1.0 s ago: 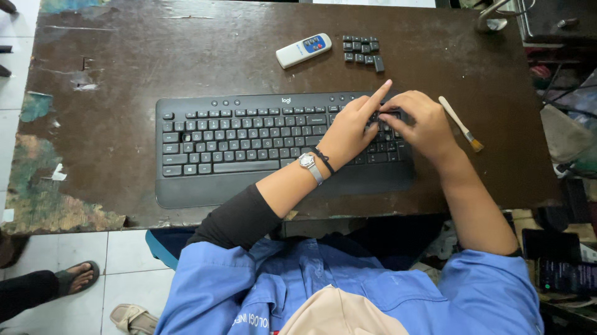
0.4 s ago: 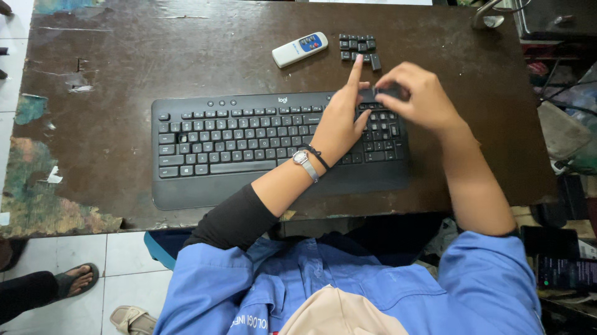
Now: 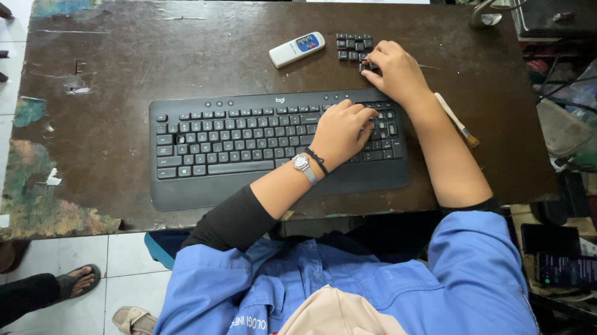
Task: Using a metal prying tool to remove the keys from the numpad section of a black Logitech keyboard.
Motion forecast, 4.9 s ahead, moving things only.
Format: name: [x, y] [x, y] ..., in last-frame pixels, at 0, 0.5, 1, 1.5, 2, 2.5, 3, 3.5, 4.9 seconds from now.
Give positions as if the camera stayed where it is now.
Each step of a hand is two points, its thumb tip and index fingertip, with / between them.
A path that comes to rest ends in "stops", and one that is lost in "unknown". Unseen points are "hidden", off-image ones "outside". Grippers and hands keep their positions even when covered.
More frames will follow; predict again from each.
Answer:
thin metal prying tool: [422, 66] [440, 67] [438, 124] [436, 118] [444, 121] [432, 93] [420, 66] [417, 62] hidden
black keycap: hidden hidden hidden [374, 134] [373, 127] [372, 121] [355, 69] stops
left hand: [369, 123]/[374, 118] [363, 132]/[377, 128] [362, 136]/[369, 136] [370, 144]/[371, 132] [372, 141]/[372, 133] [370, 131]/[371, 114] [367, 126]/[360, 117] [365, 125]/[359, 117] [352, 125]/[365, 132]
right hand: [365, 73]/[370, 63] [386, 68]/[384, 73] [389, 134]/[392, 129] [386, 137]/[389, 131] [382, 133]/[390, 134] [374, 126]/[377, 113] [357, 75]/[359, 65] [356, 75]/[359, 62] [383, 84]/[374, 68]

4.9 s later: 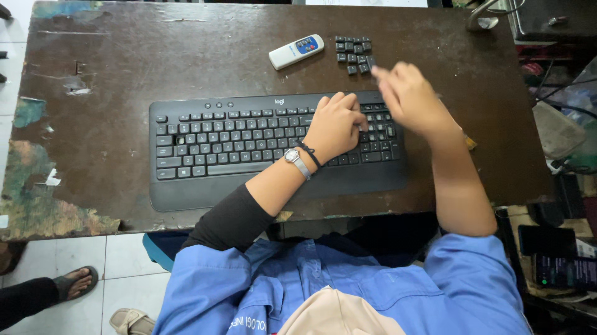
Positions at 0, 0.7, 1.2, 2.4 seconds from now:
black keycap: hidden hidden [364, 134] [370, 99]
left hand: [351, 126]/[364, 133] [355, 137]/[358, 135] [361, 144]/[358, 133] [370, 121]/[374, 90]
right hand: [382, 85]/[373, 70] [379, 139]/[380, 134] [375, 138]/[379, 134] [373, 105]/[376, 102]

